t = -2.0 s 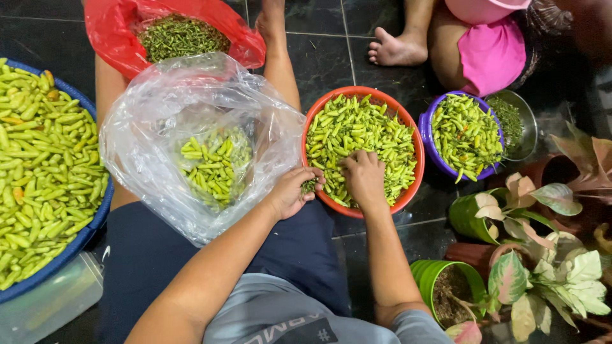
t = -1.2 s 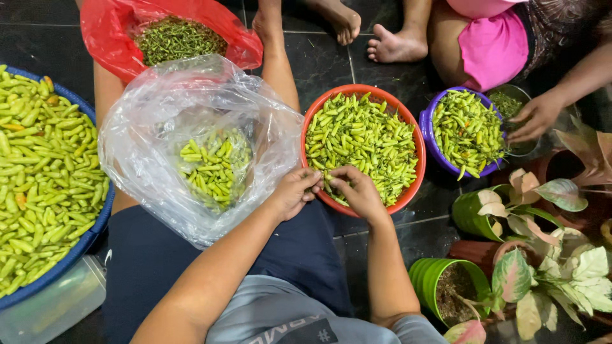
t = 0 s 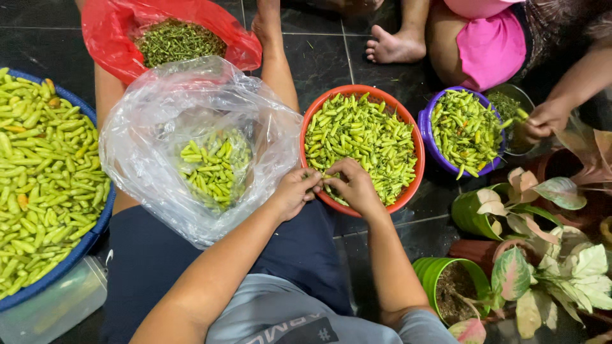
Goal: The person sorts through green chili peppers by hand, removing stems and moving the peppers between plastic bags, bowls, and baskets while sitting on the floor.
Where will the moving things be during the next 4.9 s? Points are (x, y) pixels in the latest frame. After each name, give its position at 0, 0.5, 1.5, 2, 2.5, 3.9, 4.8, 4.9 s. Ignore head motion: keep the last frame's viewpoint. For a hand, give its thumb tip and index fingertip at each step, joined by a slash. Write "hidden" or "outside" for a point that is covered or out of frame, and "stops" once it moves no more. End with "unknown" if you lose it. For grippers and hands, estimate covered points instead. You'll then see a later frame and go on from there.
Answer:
handful of chili stems: (311, 188) (306, 187) (309, 186) (304, 191) (306, 188) (309, 190) (309, 172) (309, 171)
right hand: (326, 180)/(330, 172) (326, 174)/(325, 172) (340, 163)/(336, 168) (315, 168)/(319, 164) (317, 171)/(319, 167) (350, 161)/(346, 157) (327, 176)/(328, 170) (325, 176)/(326, 171)

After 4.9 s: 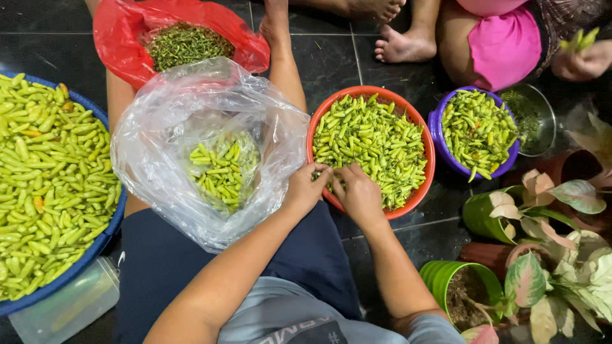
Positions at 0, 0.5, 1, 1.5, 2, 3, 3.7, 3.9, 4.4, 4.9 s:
clear plastic bag of chilies: (209, 153) (209, 153) (209, 153) (209, 153) (209, 153) (211, 117) (200, 98) (202, 116) (188, 104) (188, 104)
handful of chili stems: (317, 175) (313, 176) (272, 193) (139, 134) hidden hidden hidden hidden hidden hidden
left hand: (333, 172)/(332, 170) (332, 173)/(329, 172) (286, 171)/(280, 182) (135, 107)/(147, 106) outside/(116, 19) (257, 178)/(242, 177) (242, 159)/(238, 127) (249, 190)/(238, 168) (323, 149)/(312, 124) (318, 140)/(314, 137)
right hand: (333, 180)/(334, 174) (329, 183)/(332, 177) (295, 191)/(296, 183) (226, 174)/(219, 154) (390, 153)/(408, 147) (415, 188)/(392, 186) (416, 186)/(392, 185) (416, 184)/(396, 184) (427, 177)/(413, 172) (434, 175)/(425, 170)

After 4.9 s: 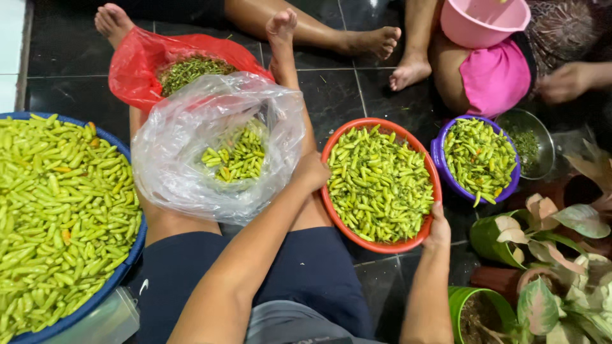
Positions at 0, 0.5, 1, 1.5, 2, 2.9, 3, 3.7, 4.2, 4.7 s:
orange plastic basket of chilies: (381, 185) (294, 234) (221, 266) stops
small bunch of green chilies: hidden hidden hidden hidden hidden (230, 170) (231, 172) (234, 185) (232, 165) (249, 158)
left hand: (326, 166)/(322, 163) (220, 255)/(219, 248) (152, 313)/(148, 319) (208, 204)/(198, 182) (247, 212)/(243, 209) (220, 170)/(222, 163) (220, 168)/(220, 165) (217, 182)/(221, 183) (227, 183)/(232, 178) (215, 178)/(221, 175)
right hand: (438, 198)/(429, 193) (364, 196)/(357, 175) (304, 213)/(299, 199) (299, 208)/(301, 196) (258, 167)/(258, 161) (236, 169)/(232, 150) (231, 173)/(226, 155) (239, 171)/(234, 168) (234, 163)/(232, 156) (253, 150)/(248, 146)

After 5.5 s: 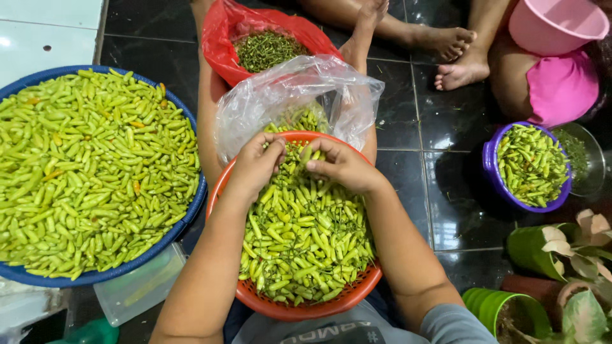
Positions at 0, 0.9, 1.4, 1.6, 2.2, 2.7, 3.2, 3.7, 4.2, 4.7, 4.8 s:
small bunch of green chilies: (309, 157) (311, 150) (306, 154) (304, 156) (298, 161) (310, 166) (302, 161) (296, 157) (317, 167) (312, 165) (310, 164)
handful of chili stems: (269, 146) (259, 147) (254, 147) (258, 150) (271, 160) (273, 162) (260, 150) (271, 154) (264, 147) (267, 151) (268, 152)
left hand: (283, 142)/(286, 142) (303, 154)/(306, 158) (256, 135)/(262, 129) (264, 141)/(270, 136) (293, 153)/(293, 154) (280, 143)/(282, 148) (259, 141)/(267, 138) (289, 149)/(291, 148) (260, 133)/(267, 136) (267, 145)/(273, 140) (276, 147)/(281, 141)
right hand: (304, 166)/(301, 156) (319, 136)/(313, 143) (271, 195)/(266, 191) (271, 200)/(273, 190) (298, 164)/(296, 153) (309, 157)/(296, 151) (268, 193)/(268, 188) (300, 155)/(296, 154) (310, 149)/(300, 152) (278, 198)/(282, 192) (293, 185)/(291, 180)

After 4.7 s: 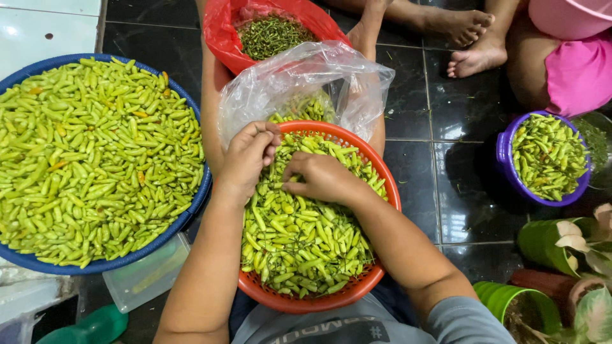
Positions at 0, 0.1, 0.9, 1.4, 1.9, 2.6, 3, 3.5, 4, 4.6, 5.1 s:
handful of chili stems: (272, 140) (273, 141) (278, 148) (280, 159) (276, 144) (270, 144) (276, 145) (273, 143) hidden hidden hidden
small bunch of green chilies: hidden hidden hidden hidden hidden hidden (308, 140) (306, 143) (305, 153) (297, 147) (304, 149)
left hand: (271, 134)/(278, 129) (281, 135)/(286, 129) (301, 141)/(303, 139) (294, 140)/(294, 144) (279, 128)/(283, 132) (274, 132)/(277, 127) (299, 134)/(293, 130) (296, 134)/(295, 135) (295, 140)/(300, 146) (289, 133)/(291, 138) (295, 140)/(298, 147)
right hand: (283, 189)/(287, 182) (298, 176)/(297, 170) (298, 161)/(298, 148) (310, 164)/(305, 156) (343, 101)/(338, 99) (307, 155)/(307, 143) (305, 151)/(303, 134) (305, 146)/(307, 128) (310, 146)/(309, 132) (303, 145)/(301, 137) (303, 147)/(304, 141)

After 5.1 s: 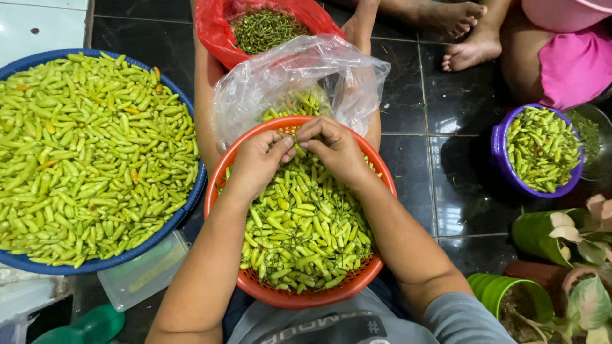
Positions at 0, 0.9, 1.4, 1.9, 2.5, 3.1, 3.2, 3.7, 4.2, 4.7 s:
small bunch of green chilies: (298, 146) (310, 156) (311, 156) hidden hidden (313, 129) (312, 127) (304, 125) (311, 135) (316, 148)
left hand: (290, 137)/(292, 144) (289, 145)/(295, 145) (305, 157)/(307, 158) (274, 134)/(279, 130) (277, 135)/(282, 131) (303, 143)/(308, 147) (307, 143)/(310, 146) (294, 137)/(297, 145) (301, 142)/(303, 155) (274, 126)/(284, 131)
right hand: (298, 144)/(299, 138) (308, 165)/(305, 153) (314, 149)/(311, 146) (297, 168)/(308, 168) (294, 199)/(310, 189) (313, 133)/(307, 138) (309, 131)/(303, 136) (308, 135)/(305, 132) (317, 130)/(311, 128) (300, 154)/(293, 148)

